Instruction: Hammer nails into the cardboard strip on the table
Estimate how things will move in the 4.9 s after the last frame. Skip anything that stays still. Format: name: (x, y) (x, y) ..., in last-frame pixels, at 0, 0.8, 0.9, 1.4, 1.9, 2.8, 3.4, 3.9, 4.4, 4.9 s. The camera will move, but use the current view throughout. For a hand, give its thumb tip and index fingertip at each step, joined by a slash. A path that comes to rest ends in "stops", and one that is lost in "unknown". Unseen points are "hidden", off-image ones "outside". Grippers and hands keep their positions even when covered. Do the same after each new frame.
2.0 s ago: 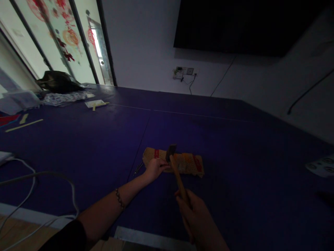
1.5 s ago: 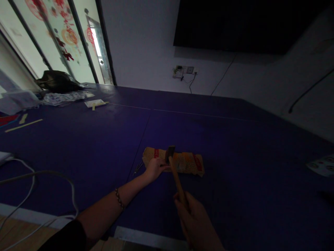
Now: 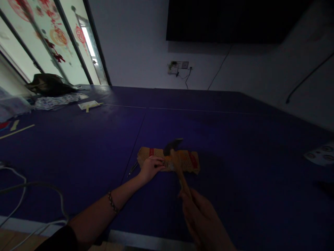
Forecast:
wooden-handled hammer: (181, 178) (180, 180) (180, 180) (180, 181) (179, 182) (195, 170) (204, 161) (204, 162) (202, 162) (200, 163)
small metal nail: hidden hidden hidden hidden hidden hidden hidden hidden (130, 165) (136, 160)
left hand: (164, 167)/(165, 169) (169, 169)/(166, 168) (170, 169)/(167, 167) (169, 167)/(168, 167) (169, 167)/(167, 169) (169, 168)/(167, 167) (166, 171)/(164, 155) (129, 165)/(128, 166) (127, 166)/(127, 169) (138, 162)/(137, 157)
right hand: (181, 194)/(180, 200) (180, 205)/(177, 201) (181, 205)/(178, 202) (180, 201)/(176, 200) (180, 210)/(176, 203) (196, 179)/(189, 183) (201, 168)/(201, 171) (201, 167)/(203, 173) (199, 168)/(200, 173) (196, 169)/(196, 171)

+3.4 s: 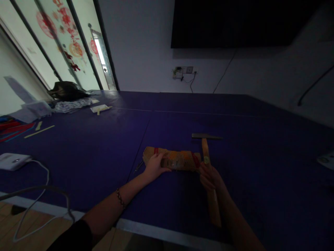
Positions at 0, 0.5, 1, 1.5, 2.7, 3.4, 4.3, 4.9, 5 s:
wooden-handled hammer: (207, 161) (207, 162) (205, 162) (203, 163) (205, 162) (204, 163) (204, 163) (171, 175) (171, 176)
small metal nail: hidden hidden (136, 164) (142, 157) (167, 162) (165, 164) (165, 163) hidden hidden
left hand: (170, 170)/(168, 154) (135, 163)/(134, 165) (134, 164)/(133, 167) (144, 159)/(143, 155) (165, 161)/(166, 164) (164, 164)/(165, 166) (165, 165)/(166, 167) (166, 166)/(164, 170) (166, 166)/(165, 170)
right hand: (204, 167)/(205, 171) (204, 166)/(206, 173) (202, 167)/(203, 173) (199, 168)/(199, 171) (197, 164)/(199, 165) (197, 165)/(199, 166) (196, 171)/(199, 172) (168, 188)/(172, 203) (168, 189)/(172, 203)

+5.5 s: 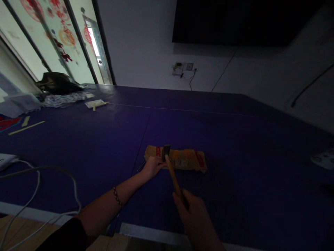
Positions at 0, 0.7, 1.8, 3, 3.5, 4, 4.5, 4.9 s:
wooden-handled hammer: (174, 178) (212, 163) (216, 166) (207, 154) stops
small metal nail: hidden hidden (140, 155) (191, 164) stops
left hand: (167, 165)/(167, 169) (166, 167)/(168, 162) (140, 162)/(141, 164) (190, 167)/(190, 168) (188, 168)/(189, 171) stops
right hand: (173, 194)/(174, 205) (209, 172)/(207, 174) (213, 171)/(211, 176) (204, 157)/(205, 165) (205, 160)/(206, 167) (204, 157)/(204, 162) (202, 158)/(202, 162) (203, 157)/(203, 165)

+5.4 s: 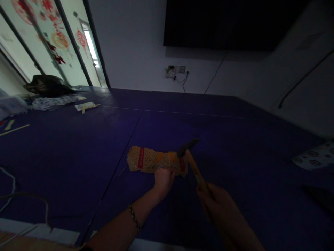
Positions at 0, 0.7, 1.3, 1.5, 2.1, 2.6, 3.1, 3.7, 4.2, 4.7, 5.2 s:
wooden-handled hammer: (199, 177) (190, 189) (196, 189) (190, 188) (188, 188) (189, 187) (196, 159) stops
small metal nail: hidden hidden hidden hidden hidden hidden hidden hidden (125, 167) (134, 174) (183, 178)
left hand: (173, 171)/(174, 174) (174, 171)/(174, 173) (173, 171)/(174, 174) (174, 171)/(174, 174) (174, 171)/(174, 174) (174, 171)/(174, 173) (174, 171)/(174, 173) (127, 178)/(130, 179) (121, 172)/(121, 174) (133, 181)/(131, 183) (182, 183)/(186, 184)
right hand: (196, 190)/(198, 196) (191, 208)/(190, 214) (192, 211)/(192, 217) (190, 211)/(191, 219) (188, 210)/(187, 217) (186, 209)/(186, 215) (192, 163)/(193, 166) (195, 165)/(196, 169) (194, 164)/(197, 170) (195, 164)/(197, 170) (193, 162)/(195, 168)

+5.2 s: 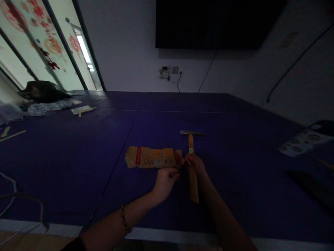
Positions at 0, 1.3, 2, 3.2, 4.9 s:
wooden-handled hammer: (192, 153) (189, 154) (197, 176) (189, 183) hidden
small metal nail: (178, 172) (174, 164) hidden hidden hidden
left hand: (178, 176)/(182, 177) (173, 167)/(173, 169) (174, 166)/(174, 170) (174, 166)/(175, 170) (123, 172)/(123, 171)
right hand: (187, 155)/(189, 161) (183, 156)/(186, 162) (192, 188)/(191, 189) (188, 202)/(187, 208) unknown

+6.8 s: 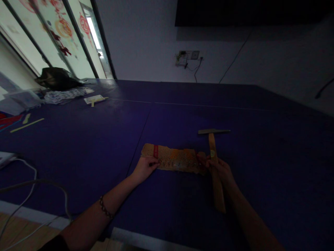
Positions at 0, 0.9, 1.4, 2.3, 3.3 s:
wooden-handled hammer: (214, 155) (204, 168) (172, 178) (210, 179) (256, 180)
right hand: (207, 160)/(208, 162) (197, 178)/(199, 182) (169, 190)/(174, 204) (196, 191)/(193, 194) (252, 189)/(255, 194)

